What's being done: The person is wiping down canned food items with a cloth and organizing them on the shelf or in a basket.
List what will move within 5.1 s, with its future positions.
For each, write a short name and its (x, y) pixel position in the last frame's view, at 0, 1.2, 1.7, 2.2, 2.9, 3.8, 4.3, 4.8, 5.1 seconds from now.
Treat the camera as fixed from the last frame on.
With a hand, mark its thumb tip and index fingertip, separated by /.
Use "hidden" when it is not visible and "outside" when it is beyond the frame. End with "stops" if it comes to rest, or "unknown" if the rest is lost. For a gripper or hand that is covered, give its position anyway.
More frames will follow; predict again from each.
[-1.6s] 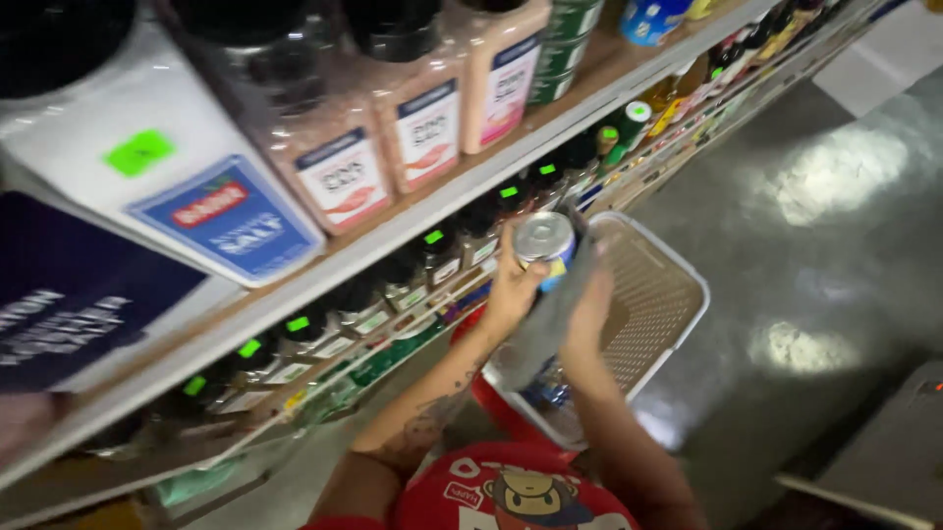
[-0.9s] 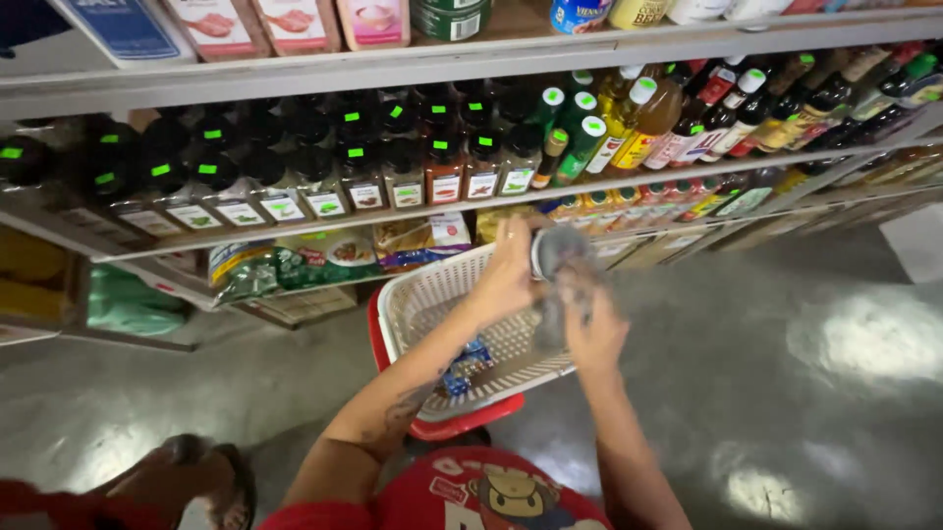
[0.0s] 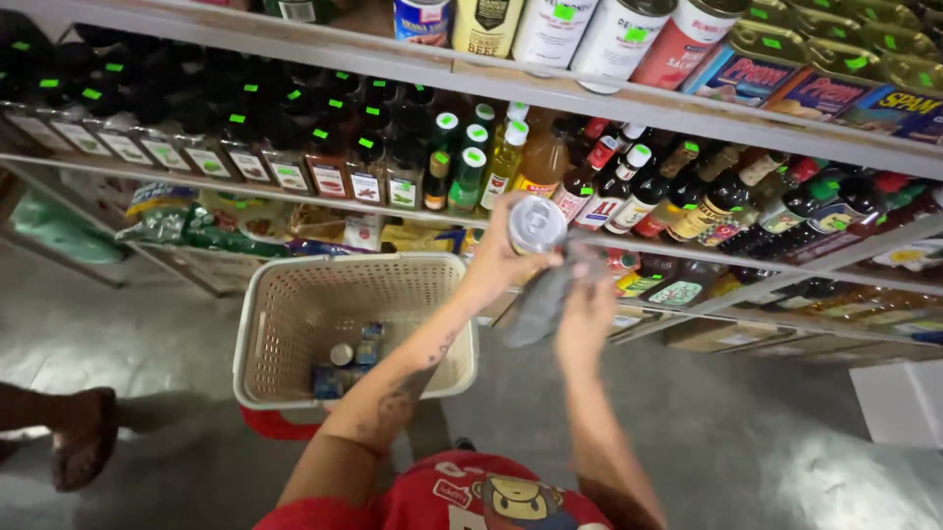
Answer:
gray cloth: (545, 299) (667, 266) (760, 293) (759, 300) (772, 315) (699, 242) (707, 246) (684, 321) (712, 279)
blue Vienna sausage can: (536, 227) (616, 268) (667, 270) (713, 279) (702, 265) (660, 258) (667, 239) (692, 248) (685, 254)
left hand: (561, 261)/(529, 196) (625, 302)/(624, 237) (680, 264)/(647, 227) (726, 319)/(715, 249) (716, 300)/(705, 241) (665, 292)/(667, 242) (715, 237)/(647, 212) (715, 292)/(693, 220) (695, 283)/(698, 229)
right hand: (571, 262)/(577, 237) (695, 259)/(682, 255) (804, 265)/(791, 265) (783, 256)/(763, 257) (801, 292)/(784, 290) (705, 266)/(710, 245) (720, 247)/(711, 222) (719, 275)/(708, 270) (712, 279)/(720, 267)

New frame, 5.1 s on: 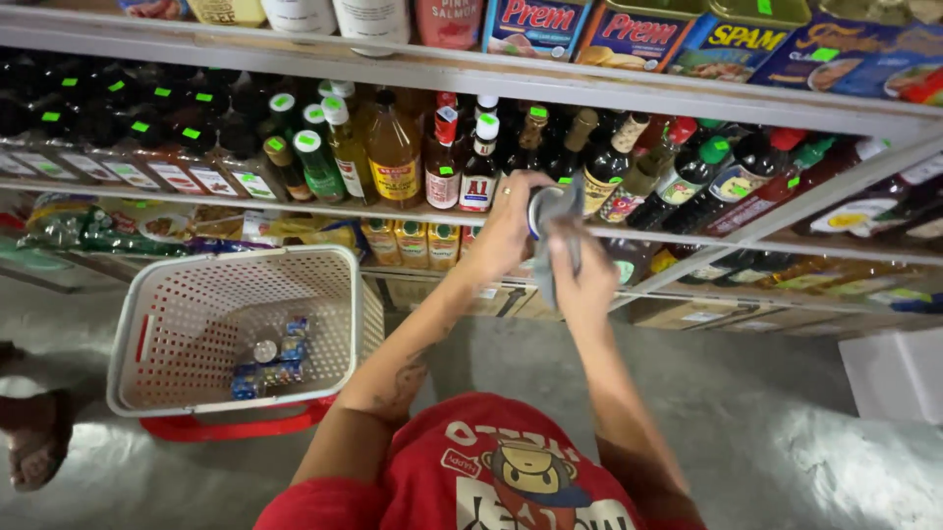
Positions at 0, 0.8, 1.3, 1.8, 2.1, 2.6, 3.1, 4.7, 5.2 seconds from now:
gray cloth: (557, 236) (433, 283) (343, 267) (305, 212) (209, 115) (226, 73) (240, 71) (210, 151) (325, 350)
blue Vienna sausage can: (542, 212) (422, 203) (273, 197) (145, 146) outside outside outside hidden hidden
left hand: (559, 243)/(549, 182) (464, 232)/(435, 175) (323, 204)/(319, 169) (253, 180)/(232, 119) (149, 62)/outside outside outside (168, 92)/(153, 57) (297, 354)/(289, 351)
right hand: (554, 236)/(566, 222) (475, 179)/(458, 184) (319, 228)/(354, 188) (265, 204)/(295, 159) (168, 81)/(189, 19) outside (182, 6)/outside (186, 138)/(187, 103) (298, 338)/(322, 327)

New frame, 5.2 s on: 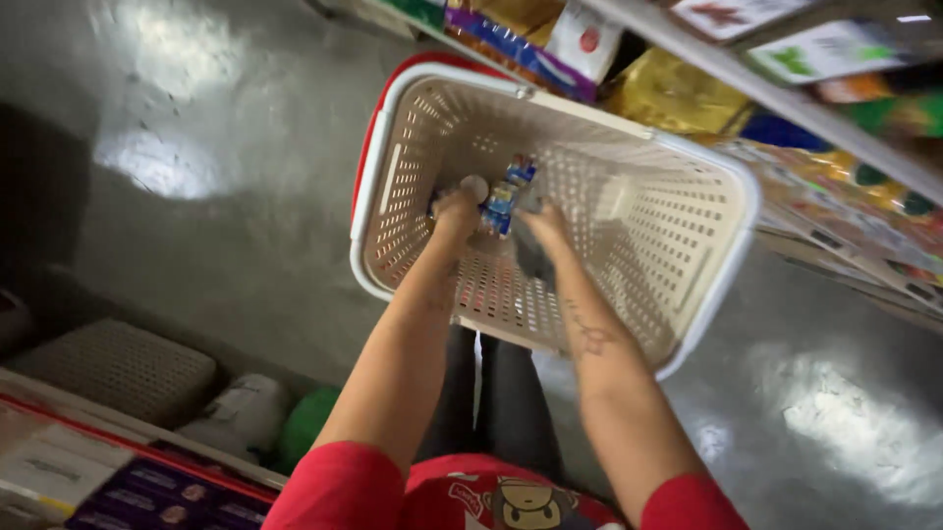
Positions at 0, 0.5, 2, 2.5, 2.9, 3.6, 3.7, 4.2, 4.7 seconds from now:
gray cloth: (530, 243) (531, 230) (822, 255) outside (941, 212) outside outside (882, 163) (698, 251)
blue Vienna sausage can: hidden (493, 211) outside (866, 150) (917, 114) outside outside (818, 118) (926, 94)
left hand: (478, 214)/(468, 204) (482, 225)/(484, 200) (894, 273)/outside (869, 203)/outside (930, 156)/outside outside (898, 266)/outside (848, 198)/(929, 50) (929, 212)/outside
right hand: (508, 218)/(529, 207) (531, 208)/(545, 200) outside (897, 225)/outside outside outside outside outside outside/(860, 151)

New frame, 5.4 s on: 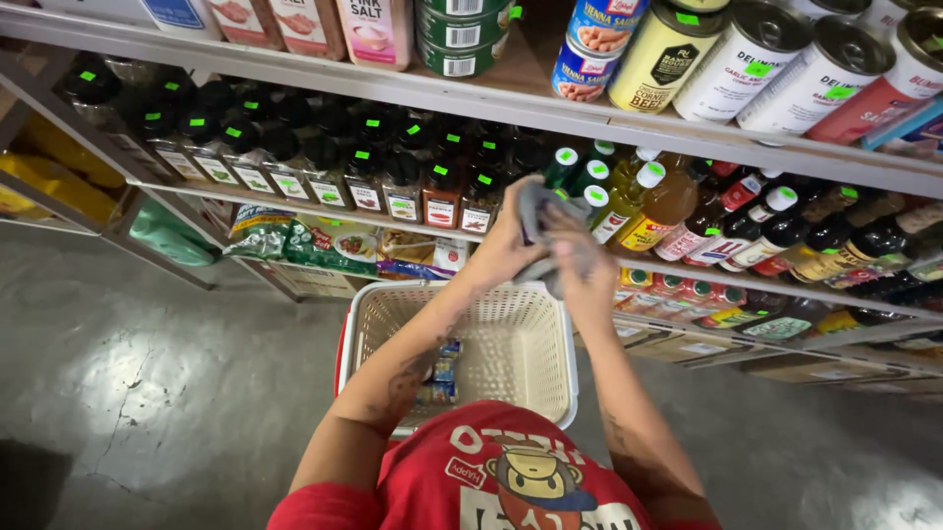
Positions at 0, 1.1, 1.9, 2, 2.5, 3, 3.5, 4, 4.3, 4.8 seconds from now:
gray cloth: (551, 233) (651, 90) (644, 72) (641, 75) (620, 142) (670, 156) (680, 139) (676, 136) (682, 132) (677, 123)
blue Vienna sausage can: (604, 24) (604, 24) (604, 24) (604, 24) (610, 9) outside outside outside outside outside
blue Vienna sausage can: (530, 218) outside outside outside outside outside outside outside outside outside
blue Vienna sausage can: (584, 71) (584, 71) (584, 71) (584, 71) (587, 75) (589, 45) (592, 26) (591, 11) (591, 9) outside
left hand: (553, 246)/(538, 179) (683, 11)/outside outside outside (588, 53)/(556, 4) (575, 18)/(561, 18) outside/(568, 0) outside outside outside
right hand: (562, 239)/(559, 234) (640, 30)/outside outside (645, 9)/(682, 1) (598, 101)/(614, 88) (603, 82)/(599, 60) (586, 70)/(602, 21) (590, 58)/outside (594, 49)/outside (594, 40)/outside

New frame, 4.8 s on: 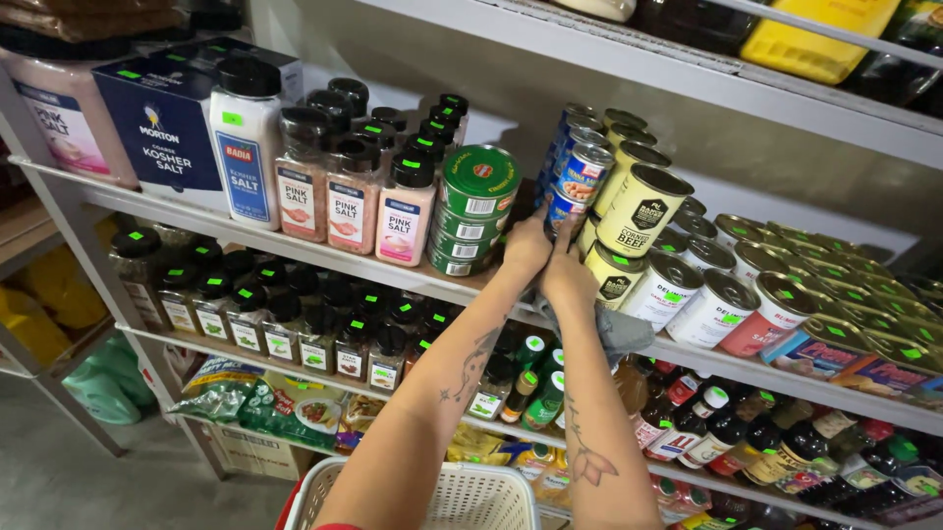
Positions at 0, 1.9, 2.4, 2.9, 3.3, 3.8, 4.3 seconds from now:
gray cloth: (619, 328) outside (427, 490) (482, 421) (561, 407) (605, 410) (618, 381)
blue Vienna sausage can: hidden hidden (403, 454) (470, 397) (511, 382) (577, 403) (563, 368)
blue Vienna sausage can: (554, 236) hidden hidden hidden hidden (591, 221) (591, 221)
left hand: (555, 233)/(550, 205) outside/(369, 518) (427, 482)/(397, 428) (472, 425)/(467, 370) (531, 403)/(500, 364) (592, 443)/(569, 368) (594, 377)/(553, 348)
right hand: (557, 267)/(569, 224) outside (433, 462)/(437, 445) (484, 423)/(478, 396) (567, 395)/(591, 386) (609, 389)/(604, 376) (640, 383)/(633, 377)

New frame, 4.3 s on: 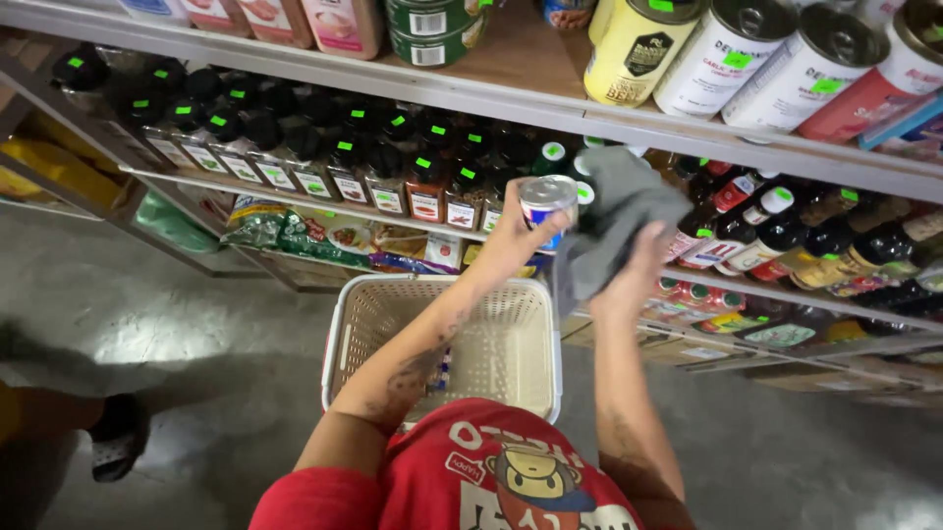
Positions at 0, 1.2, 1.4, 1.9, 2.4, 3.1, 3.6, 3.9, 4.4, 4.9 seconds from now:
gray cloth: (616, 218) (558, 216) (543, 242) (561, 266) (540, 221) (527, 228) (529, 225) (546, 238) (539, 296) (530, 253)
blue Vienna sausage can: (548, 211) (531, 230) (523, 206) (526, 213) (515, 216) (511, 202) (506, 222) (515, 223) (545, 222) (519, 183)
left hand: (577, 222)/(541, 186) (551, 251)/(518, 196) (545, 213)/(526, 182) (546, 254)/(514, 181) (544, 242)/(517, 180) (508, 198)/(507, 193) (540, 245)/(514, 183) (542, 241)/(517, 185) (558, 250)/(529, 183) (532, 201)/(523, 178)
right hand: (638, 220)/(637, 211) (602, 227)/(601, 219) (589, 227)/(582, 206) (581, 223)/(590, 215) (529, 229)/(532, 214) (521, 224)/(532, 182) (541, 236)/(544, 215) (552, 218)/(554, 201) (576, 204)/(563, 205) (531, 225)/(555, 189)

